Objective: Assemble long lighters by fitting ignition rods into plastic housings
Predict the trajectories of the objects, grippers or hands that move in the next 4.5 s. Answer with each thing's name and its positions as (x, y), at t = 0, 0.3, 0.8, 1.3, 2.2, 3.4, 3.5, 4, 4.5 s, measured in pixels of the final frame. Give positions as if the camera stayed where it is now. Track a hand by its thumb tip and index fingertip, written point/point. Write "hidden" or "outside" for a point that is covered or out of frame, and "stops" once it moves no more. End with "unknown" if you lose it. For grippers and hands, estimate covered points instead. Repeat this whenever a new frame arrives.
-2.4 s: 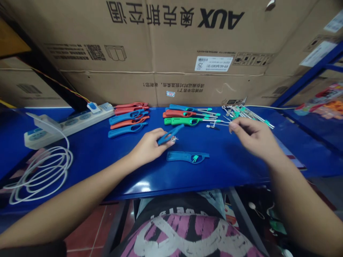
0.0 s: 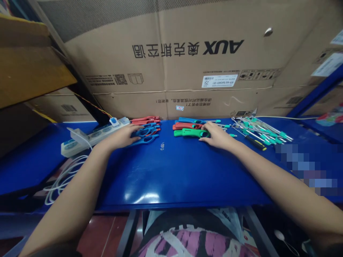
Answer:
green lighter housing: (190, 133) (191, 160) (193, 171) (193, 164) (181, 140) (178, 141) (182, 143) (185, 146) (189, 158)
metal ignition rod with wires: (225, 134) (229, 149) hidden hidden (217, 162) (222, 157) (215, 160) (217, 136) (253, 121)
left hand: (141, 138)/(145, 129) (156, 136)/(158, 128) (190, 174)/(192, 169) (192, 169)/(195, 163) (186, 151)/(182, 142) (184, 148)/(180, 147) (191, 151)/(189, 151) (193, 156)/(191, 144) (185, 163)/(192, 154)
right hand: (200, 139)/(202, 132) (200, 167)/(198, 156) (199, 182)/(201, 168) (201, 172)/(202, 160) (208, 162)/(206, 163) (220, 154)/(223, 162) (213, 158)/(216, 165) (215, 137)/(219, 143) (246, 124)/(250, 122)

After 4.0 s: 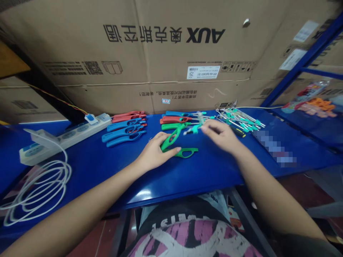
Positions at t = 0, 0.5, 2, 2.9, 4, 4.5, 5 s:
green lighter housing: (173, 138) (179, 151) (125, 111) stops
red lighter housing: (177, 119) (177, 119) (179, 155) (180, 149) (172, 151) (161, 133) (166, 140)
metal ignition rod with wires: (204, 126) (234, 111) hidden hidden hidden hidden hidden
metal ignition rod with wires: (201, 118) (201, 118) hidden hidden (195, 147) (198, 141) (192, 142)
left hand: (182, 148)/(179, 137) (174, 156)/(181, 147) (176, 163)/(179, 155) (179, 156)/(180, 150) (178, 156)/(175, 154) (175, 139)/(173, 139) (174, 148)/(170, 146)
right hand: (202, 127)/(206, 134) (228, 115)/(231, 112) (186, 164)/(185, 152) (189, 149)/(190, 150) (193, 146)/(191, 150) (198, 140)/(196, 146) (188, 142)/(189, 148)

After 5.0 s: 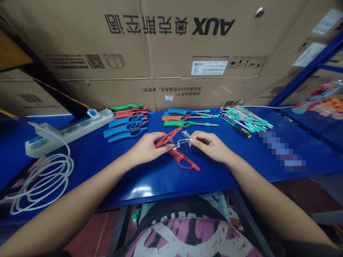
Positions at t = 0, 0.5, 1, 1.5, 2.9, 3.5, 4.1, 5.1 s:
red lighter housing: (167, 138) (174, 154) (182, 159) (174, 156) (124, 112) stops
green lighter housing: (178, 124) (178, 124) (178, 124) (178, 124) (186, 148) (182, 143) (167, 130) (160, 124)
metal ignition rod with wires: (194, 141) (212, 125) (241, 105) (245, 108) hidden hidden hidden hidden
metal ignition rod with wires: (206, 124) (206, 124) (206, 124) (206, 124) (206, 124) (206, 124) (197, 136) (201, 121)
left hand: (175, 147)/(172, 144) (176, 165)/(182, 149) (179, 164)/(187, 152) (166, 163)/(175, 153) (186, 155)/(188, 146) (183, 149)/(183, 142) (174, 139)/(167, 132) (175, 133)/(173, 134)
right hand: (190, 140)/(191, 147) (207, 125)/(206, 131) (239, 107)/(239, 109) (243, 112)/(244, 109) (191, 156)/(192, 146) (192, 145)/(196, 142) (193, 137)/(195, 138) (199, 119)/(199, 126)

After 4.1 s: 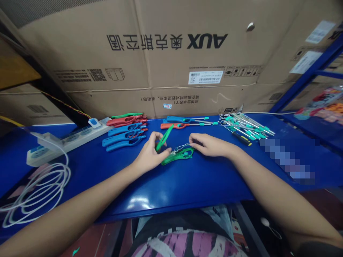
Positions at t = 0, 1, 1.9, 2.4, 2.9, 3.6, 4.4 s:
green lighter housing: (164, 139) (156, 133) (172, 149) (182, 157) (179, 160) (124, 122) (123, 129)
blue lighter housing: (178, 119) (178, 119) (178, 119) (178, 119) (178, 119) (178, 122) (177, 158)
metal ignition rod with wires: (194, 145) (197, 130) (195, 149) (245, 118) hidden hidden hidden
left hand: (172, 148)/(165, 141) (171, 143)/(170, 143) (176, 159)/(176, 148) (175, 163)/(185, 151) (174, 165)/(182, 153) (126, 128)/(126, 119) (162, 146)/(163, 141)
right hand: (191, 145)/(193, 147) (196, 128)/(196, 135) (186, 151)/(185, 150) (240, 120)/(242, 118) (198, 126)/(196, 120) (196, 122)/(195, 122) (186, 168)/(186, 154)

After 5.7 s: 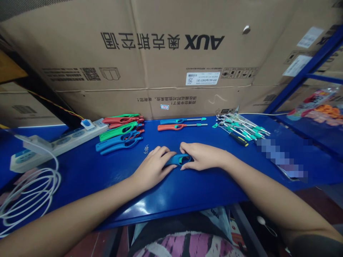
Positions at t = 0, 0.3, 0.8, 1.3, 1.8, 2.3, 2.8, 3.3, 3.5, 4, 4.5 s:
blue lighter housing: (177, 160) (176, 155) (173, 144) (167, 155) (157, 143) (161, 142) (169, 152) (177, 157) (179, 160) (164, 167) (131, 131)
orange lighter housing: (171, 127) (171, 127) (171, 127) (171, 127) (171, 127) (171, 127) (171, 127) (171, 127) (171, 127) (188, 151) (186, 157)
metal ignition rod with wires: hidden hidden (191, 149) (193, 148) (197, 141) (183, 157) (226, 112) (232, 116) hidden hidden hidden
metal ignition rod with wires: (197, 125) (197, 125) (197, 125) (197, 125) (197, 125) (197, 125) (197, 125) (197, 125) (194, 126) (211, 149) hidden
left hand: (176, 166)/(178, 157) (175, 161)/(176, 155) (170, 152)/(171, 147) (171, 161)/(169, 154) (164, 146)/(158, 147) (176, 148)/(176, 148) (169, 163)/(172, 142) (169, 160)/(177, 150) (170, 160)/(178, 153) (154, 175)/(162, 165) (130, 138)/(130, 136)
right hand: (182, 171)/(184, 158) (183, 164)/(184, 150) (183, 150)/(185, 153) (185, 152)/(187, 153) (191, 142)/(195, 146) (177, 160)/(178, 163) (221, 113)/(222, 116) (225, 116)/(227, 109) (194, 129)/(189, 122) (207, 153)/(204, 146) (196, 166)/(194, 155)

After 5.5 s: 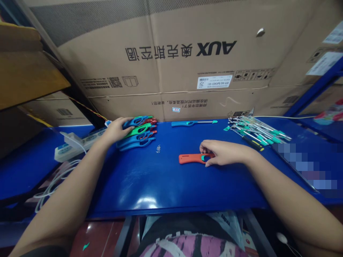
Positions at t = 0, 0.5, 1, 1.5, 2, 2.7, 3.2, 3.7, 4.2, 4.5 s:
blue lighter housing: (134, 123) (131, 125) (128, 129) stops
orange lighter housing: (196, 158) (193, 158) (189, 160) (188, 159) (189, 156) (181, 138) (181, 151) (172, 137) (181, 152) (182, 153)
metal ignition rod with wires: hidden hidden hidden hidden hidden (204, 145) (204, 143) (206, 132) (203, 148) (201, 155)
left hand: (135, 127)/(135, 121) (154, 129)/(159, 123) (188, 164)/(189, 156) (188, 166)/(187, 158) (186, 161)/(188, 153) (178, 147)/(180, 143) (186, 159)/(182, 154) (184, 145)/(183, 145) (184, 159)/(185, 152) (185, 161)/(184, 152)
right hand: (205, 166)/(203, 155) (202, 167)/(200, 156) (196, 169)/(197, 159) (192, 169)/(197, 160) (192, 164)/(195, 153) (195, 146)/(198, 151) (196, 145)/(196, 150) (202, 133)/(204, 139) (197, 151)/(194, 150) (193, 162)/(199, 162)

